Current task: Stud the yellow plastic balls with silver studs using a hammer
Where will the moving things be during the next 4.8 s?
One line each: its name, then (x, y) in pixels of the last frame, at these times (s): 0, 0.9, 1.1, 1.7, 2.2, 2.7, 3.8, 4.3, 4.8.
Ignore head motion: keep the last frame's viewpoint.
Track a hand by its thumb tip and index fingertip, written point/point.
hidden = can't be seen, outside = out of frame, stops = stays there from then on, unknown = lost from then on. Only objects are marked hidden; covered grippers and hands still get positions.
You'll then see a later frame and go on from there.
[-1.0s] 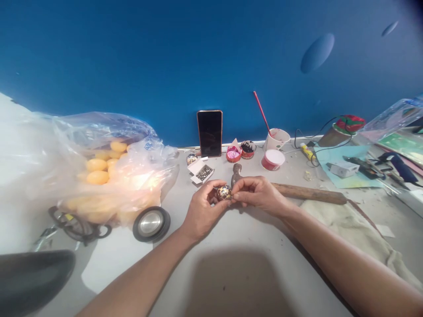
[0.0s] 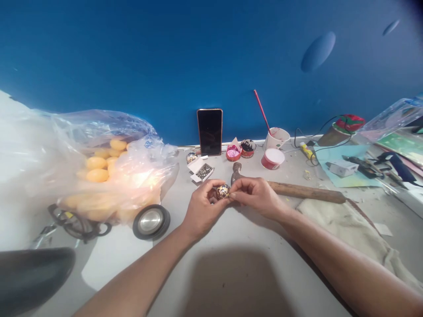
left hand: (234, 197)/(225, 186) (233, 199)/(226, 188) (233, 200)/(225, 188) (229, 190)/(227, 182) (220, 183)/(231, 183) (213, 177)/(231, 187) (223, 185)/(228, 198) (234, 199)/(229, 183) (233, 200)/(226, 185)
right hand: (232, 196)/(231, 198) (232, 197)/(231, 197) (231, 198)/(233, 198) (230, 194)/(232, 190) (229, 198)/(225, 189) (230, 200)/(221, 185) (227, 197)/(221, 184) (227, 198)/(221, 181) (227, 198)/(223, 180)

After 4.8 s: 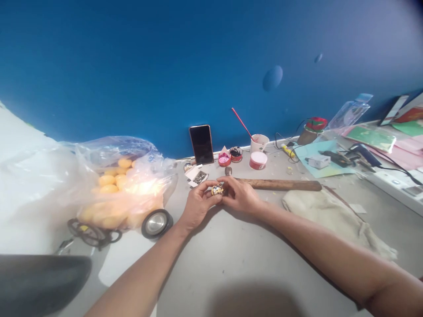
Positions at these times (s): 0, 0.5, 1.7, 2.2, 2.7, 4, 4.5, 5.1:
silver-studded yellow ball: (217, 189) (219, 188) (218, 188) (212, 189) (203, 196) (228, 197) (222, 197) (223, 185)
left hand: (224, 196)/(218, 186) (224, 191)/(222, 181) (223, 193)/(221, 183) (212, 185)/(214, 183) (204, 178)/(207, 192) (228, 206)/(231, 192) (219, 192)/(221, 190) (221, 195)/(221, 183)
right hand: (221, 198)/(216, 183) (225, 194)/(217, 180) (222, 195)/(218, 183) (223, 191)/(223, 186) (231, 189)/(230, 178) (230, 184)/(227, 184) (227, 198)/(219, 194) (221, 190)/(223, 187)

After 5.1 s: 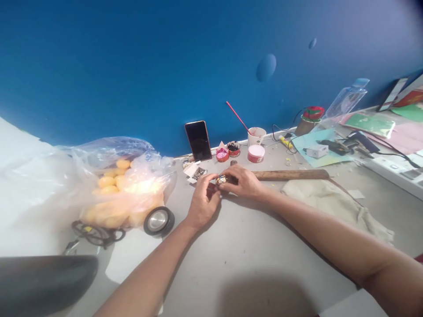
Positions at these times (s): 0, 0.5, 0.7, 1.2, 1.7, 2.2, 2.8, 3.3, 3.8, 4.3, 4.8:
silver-studded yellow ball: (221, 180) (218, 186) (217, 187) (220, 186) (225, 185) (218, 185) stops
right hand: (220, 185)/(221, 181) (226, 184)/(222, 185) (226, 187)/(221, 186) (221, 191)/(217, 183) (224, 189)/(217, 178) (220, 189)/(210, 176) (218, 192)/(214, 184) (221, 189)/(215, 183) (221, 190)/(215, 183) (237, 169)/(235, 170) (235, 171)/(233, 172)

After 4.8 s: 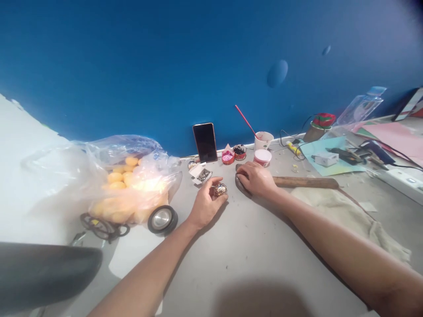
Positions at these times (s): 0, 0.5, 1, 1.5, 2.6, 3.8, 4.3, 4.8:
silver-studded yellow ball: (221, 189) (221, 192) (227, 196) (228, 195) (222, 187) stops
left hand: (225, 195)/(223, 181) (224, 196)/(226, 187) (227, 203)/(233, 193) (228, 203)/(233, 194) (219, 184)/(223, 179) (227, 191)/(219, 181) stops
right hand: (240, 174)/(239, 175) (240, 174)/(238, 175) (213, 171)/(213, 175) (205, 178)/(203, 172) (230, 173)/(235, 177) (225, 187)/(227, 188) stops

